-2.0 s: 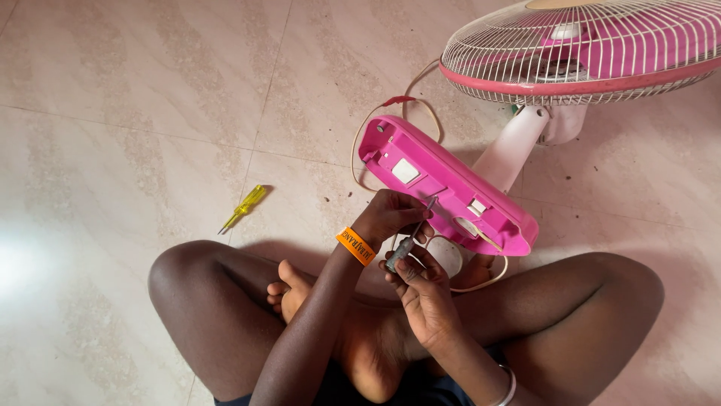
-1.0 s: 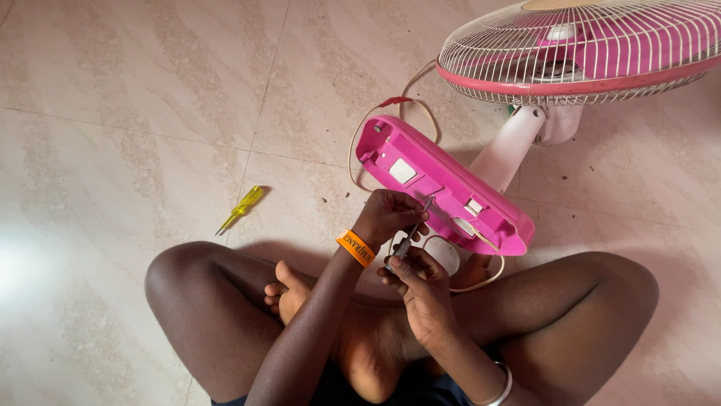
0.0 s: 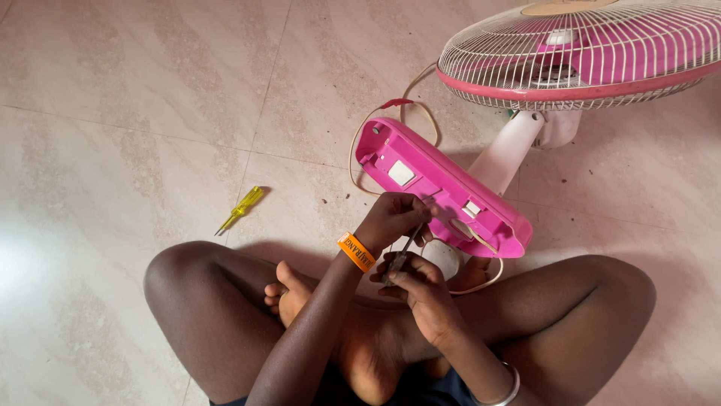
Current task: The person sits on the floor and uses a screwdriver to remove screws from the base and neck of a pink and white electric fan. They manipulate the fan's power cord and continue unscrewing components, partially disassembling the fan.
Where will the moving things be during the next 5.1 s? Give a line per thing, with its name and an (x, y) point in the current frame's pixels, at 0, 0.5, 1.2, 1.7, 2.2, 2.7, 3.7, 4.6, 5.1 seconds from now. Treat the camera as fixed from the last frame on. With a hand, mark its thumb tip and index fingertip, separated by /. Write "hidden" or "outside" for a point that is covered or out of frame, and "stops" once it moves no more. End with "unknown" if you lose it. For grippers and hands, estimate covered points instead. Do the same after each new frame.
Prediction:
pink and white table fan: (522, 131) (522, 131) (522, 131) (523, 129) (524, 131) (519, 130) (510, 123) stops
grey-handled screwdriver: (403, 254) (501, 278) (604, 266) (582, 240) (541, 216) (534, 219) (503, 218) stops
left hand: (430, 210)/(428, 219) (430, 208)/(433, 198) (431, 225)/(435, 200) (432, 230)/(431, 200) (443, 238)/(442, 235) (445, 237)/(445, 218) (443, 237)/(429, 236) (435, 231)/(430, 228) (392, 214)/(398, 218)
right hand: (395, 271)/(388, 263) (467, 284)/(465, 271) (555, 270)/(561, 257) (547, 250)/(551, 235) (519, 222)/(517, 219) (515, 225)/(511, 222) (483, 224)/(485, 218) stops

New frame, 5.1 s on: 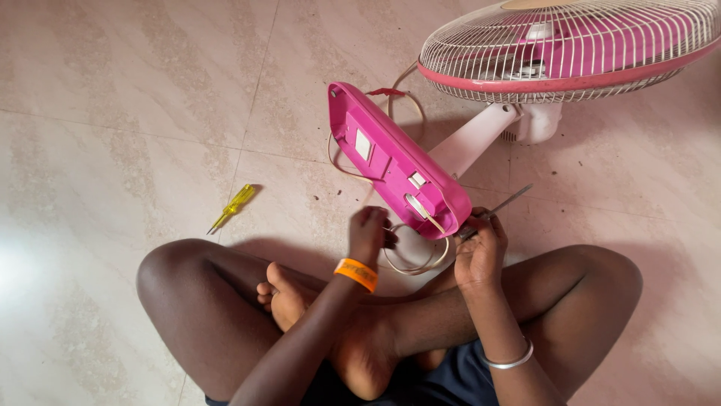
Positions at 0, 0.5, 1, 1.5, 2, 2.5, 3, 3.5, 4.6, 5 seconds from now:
pink and white table fan: (497, 117) (498, 119) (494, 121) (478, 129) (437, 141) (432, 140) (434, 137) (435, 133) (411, 126) (409, 129)
grey-handled screwdriver: (491, 213) (490, 214) (489, 215) (458, 218) (379, 213) (439, 215) (501, 201) (502, 199) (500, 206) (477, 210)
left hand: (384, 208)/(390, 212) (299, 169)/(281, 161) (299, 163)/(294, 172) (352, 174)/(340, 141) (287, 154)/(292, 127) (345, 219)/(373, 215) (393, 134)/(385, 142) (392, 132)/(383, 131) (365, 114)/(366, 122) (364, 111)/(366, 121)
right hand: (473, 216)/(475, 211) (473, 219)/(475, 213) (469, 219)/(472, 215) (439, 227)/(442, 220) (358, 223)/(362, 219) (432, 211)/(438, 204) (508, 189)/(501, 188) (514, 185)/(502, 175) (520, 173)/(510, 176) (485, 177)/(484, 177)

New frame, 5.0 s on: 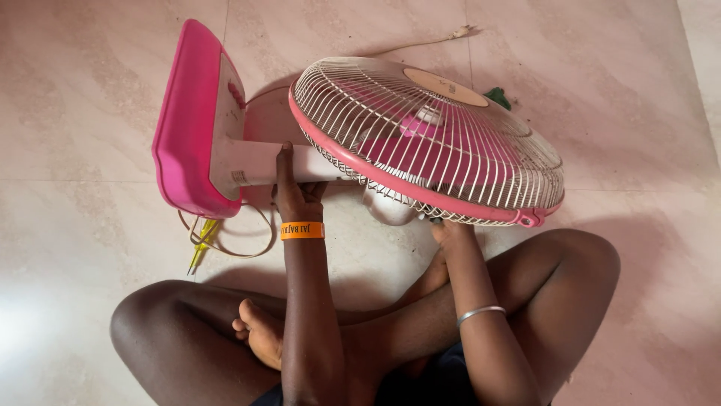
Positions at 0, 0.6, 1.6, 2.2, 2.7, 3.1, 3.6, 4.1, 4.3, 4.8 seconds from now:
pink and white table fan: (340, 157) (338, 149) (342, 158) (340, 178) (350, 190) stops
grey-handled screwdriver: (435, 219) hidden hidden hidden (451, 225) (437, 245) (440, 245) (476, 226) (468, 227) (456, 222)
left hand: (285, 148)/(297, 151) (278, 133)/(294, 135) (285, 156)/(293, 155) (284, 187)/(292, 183) (341, 205)/(345, 207) (430, 250)/(431, 241) (431, 249)/(426, 240) (205, 310)/(218, 302) (164, 256)/(168, 243) (217, 255)/(212, 258)
right hand: (438, 185)/(440, 183) (424, 195)/(434, 193) (436, 179)/(444, 177) (437, 167)/(444, 163) (447, 187)/(452, 178) (446, 221)/(436, 214) (456, 216)/(457, 207) (470, 182)/(485, 174) (462, 187)/(480, 179) (460, 186)/(483, 172)

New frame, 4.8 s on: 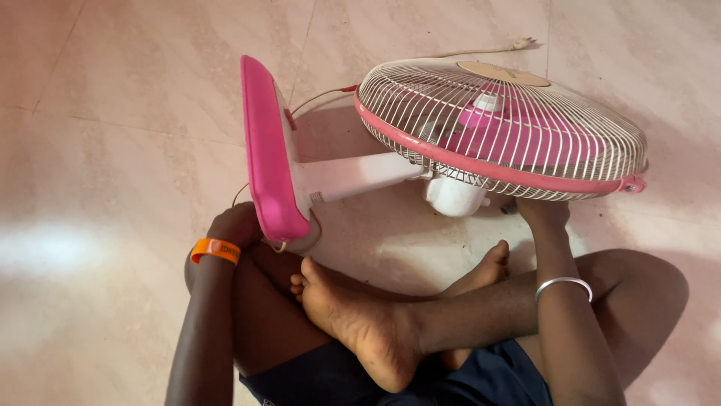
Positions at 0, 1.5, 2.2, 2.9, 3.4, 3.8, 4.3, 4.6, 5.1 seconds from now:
pink and white table fan: (407, 166) (407, 166) (407, 166) (407, 166) (407, 166) (417, 156) (416, 153) stops
yellow tester screwdriver: hidden (252, 225) (346, 299) (688, 236) (708, 221) (676, 220) (650, 211) (640, 203) (629, 195)
left hand: (269, 222)/(264, 224) (256, 227)/(252, 215) (331, 295)/(332, 280) (651, 232)/(655, 204) (609, 178)/(628, 172) (606, 178)/(641, 170) (610, 180)/(651, 170) stops
right hand: (511, 177)/(538, 165) (533, 175)/(547, 172) (496, 279)/(475, 270) (688, 249)/(720, 241) (711, 223)/outside (668, 216)/(714, 223) (652, 213)/(669, 210) (644, 217)/(644, 208) (617, 210)/(621, 201)

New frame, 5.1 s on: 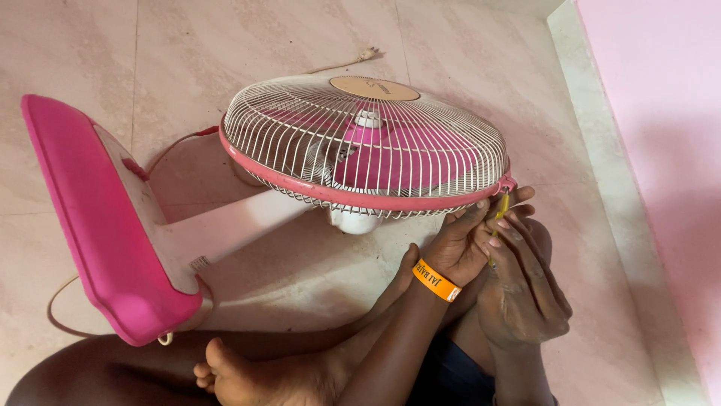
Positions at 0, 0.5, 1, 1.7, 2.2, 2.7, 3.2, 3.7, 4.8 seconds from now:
yellow tester screwdriver: (498, 220) (499, 211) (493, 215) (522, 216) (530, 209) (508, 216) (502, 207) (497, 203) (506, 214)
left hand: (481, 200)/(508, 187) (482, 200)/(508, 185) (483, 201)/(506, 188) (488, 203)/(501, 193) (488, 203)/(502, 195) (487, 201)/(502, 195) (488, 205)/(498, 189) (482, 199)/(491, 187) (483, 198)/(501, 188)
right hand: (492, 238)/(495, 232) (485, 233)/(488, 224) (480, 232)/(486, 225) (512, 211)/(527, 193) (539, 224)/(513, 189) (523, 230)/(498, 198) (501, 215)/(505, 196) (495, 221)/(478, 196) (504, 222)/(492, 213)

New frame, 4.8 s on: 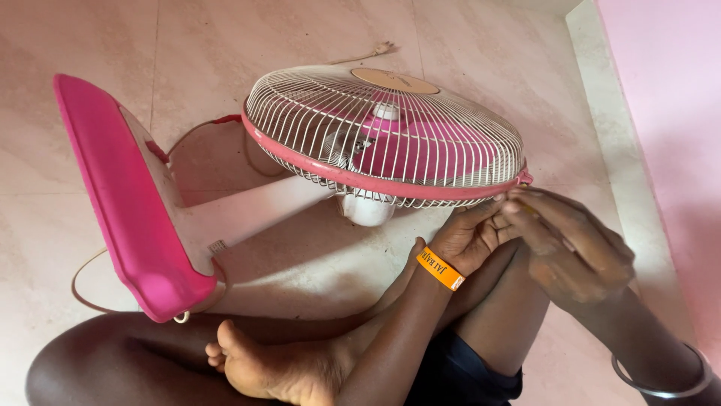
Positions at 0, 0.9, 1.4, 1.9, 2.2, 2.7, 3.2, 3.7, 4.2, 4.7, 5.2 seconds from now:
yellow tester screwdriver: (525, 206) (530, 195) (507, 218) (511, 215) (508, 216) (516, 207) (522, 203) (503, 216) (507, 257) (512, 307) (416, 239)
left hand: (498, 196)/(515, 188) (501, 197)/(520, 192) (504, 202)/(532, 192) (504, 206)/(529, 193) (502, 211)/(525, 195) (498, 209)/(524, 196) (494, 211)/(522, 194) (495, 210)/(519, 197) (497, 207)/(512, 199) (483, 212)/(497, 211) (325, 224)/(325, 220)
right hand: (523, 216)/(512, 205) (520, 218)/(532, 198) (494, 252)/(470, 237) (517, 244)/(479, 221) (500, 240)/(471, 219) (495, 236)/(483, 225) (504, 236)/(489, 222) (493, 247)/(467, 228) (529, 224)/(511, 207) (539, 319)/(559, 297) (428, 237)/(436, 225)

